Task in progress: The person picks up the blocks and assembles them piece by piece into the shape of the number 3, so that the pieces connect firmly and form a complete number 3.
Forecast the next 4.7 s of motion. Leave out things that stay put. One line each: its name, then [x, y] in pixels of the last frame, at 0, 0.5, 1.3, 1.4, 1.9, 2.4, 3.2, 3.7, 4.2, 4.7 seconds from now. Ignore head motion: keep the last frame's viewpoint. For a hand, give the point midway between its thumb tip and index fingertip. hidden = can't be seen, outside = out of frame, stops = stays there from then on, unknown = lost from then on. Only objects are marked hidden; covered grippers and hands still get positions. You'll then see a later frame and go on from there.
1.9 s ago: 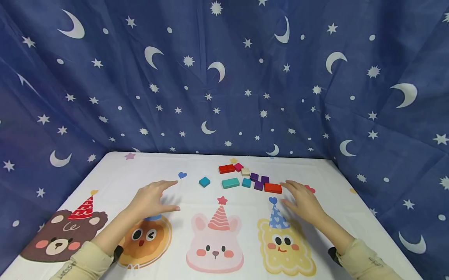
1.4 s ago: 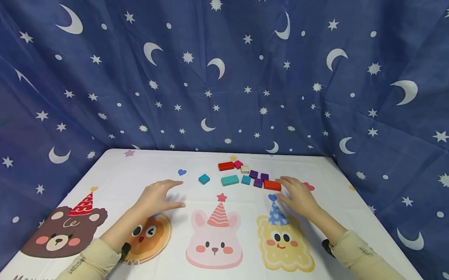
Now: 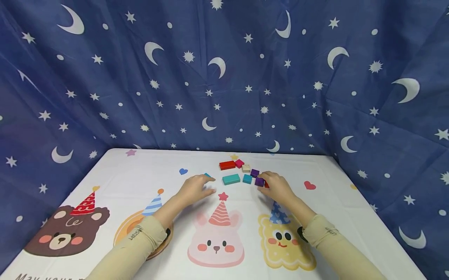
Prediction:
long turquoise block: [231, 180] [231, 180] [231, 180] [231, 180] [231, 179] [231, 179] [229, 178] [226, 178] [224, 179] [221, 185]
left hand: [215, 185] [218, 179] [226, 178] [227, 179] [228, 180] [228, 180] [226, 178] [222, 178] [220, 179] [217, 185]
right hand: [257, 183] [250, 179] [246, 178] [246, 178] [245, 180] [245, 180] [244, 177] [243, 176] [242, 178] [241, 184]

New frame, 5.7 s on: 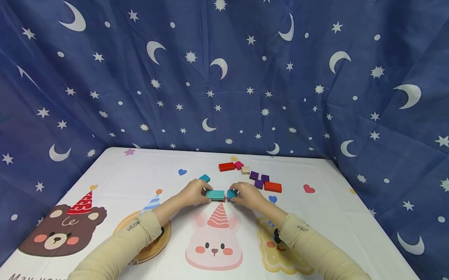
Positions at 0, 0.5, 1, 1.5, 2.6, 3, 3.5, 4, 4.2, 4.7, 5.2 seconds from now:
right hand: [230, 195] [228, 197] [226, 198] [225, 199] [226, 199] [226, 199] [226, 197] [227, 196] [229, 193] [234, 189] [240, 185]

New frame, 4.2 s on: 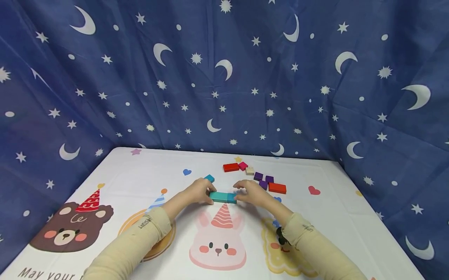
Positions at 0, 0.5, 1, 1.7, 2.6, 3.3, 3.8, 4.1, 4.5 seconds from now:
right hand: [233, 193] [238, 190] [244, 186] [259, 185] stops

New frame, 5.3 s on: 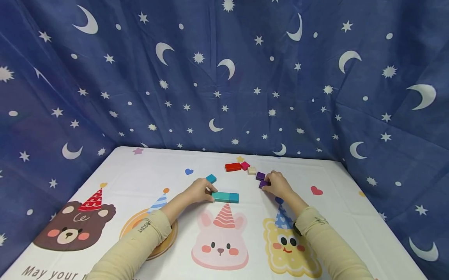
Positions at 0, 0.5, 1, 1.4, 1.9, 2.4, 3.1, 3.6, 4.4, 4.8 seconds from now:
small purple square block: [263, 184] [261, 185] [252, 186] [248, 186] [245, 184] [243, 187] [241, 188] stops
right hand: [264, 186] [260, 186] [251, 187] [247, 187] [243, 183] [244, 185] [241, 190] stops

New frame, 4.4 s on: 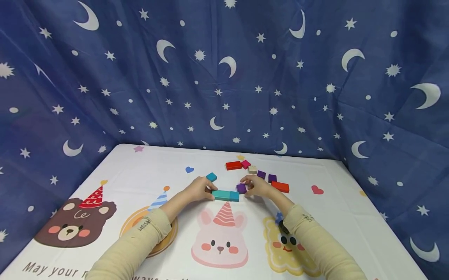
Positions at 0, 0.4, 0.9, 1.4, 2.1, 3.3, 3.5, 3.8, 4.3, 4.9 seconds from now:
right hand: [242, 189] [243, 188] [246, 183] [254, 175] [256, 167] [253, 170] [254, 170] [254, 170] [251, 170] [252, 176]

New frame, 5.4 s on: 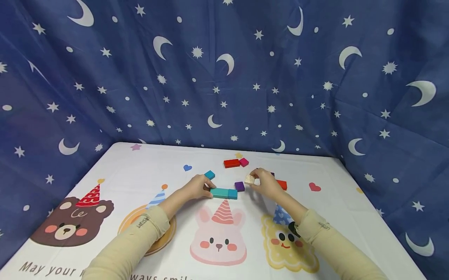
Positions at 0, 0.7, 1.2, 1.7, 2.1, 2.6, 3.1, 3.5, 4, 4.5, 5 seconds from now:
small cream square block: [250, 180] [245, 189] [242, 197] [241, 200] stops
right hand: [250, 181] [245, 192] [243, 199] [241, 203] [241, 206] [239, 206] [239, 206] [238, 205] [240, 205] stops

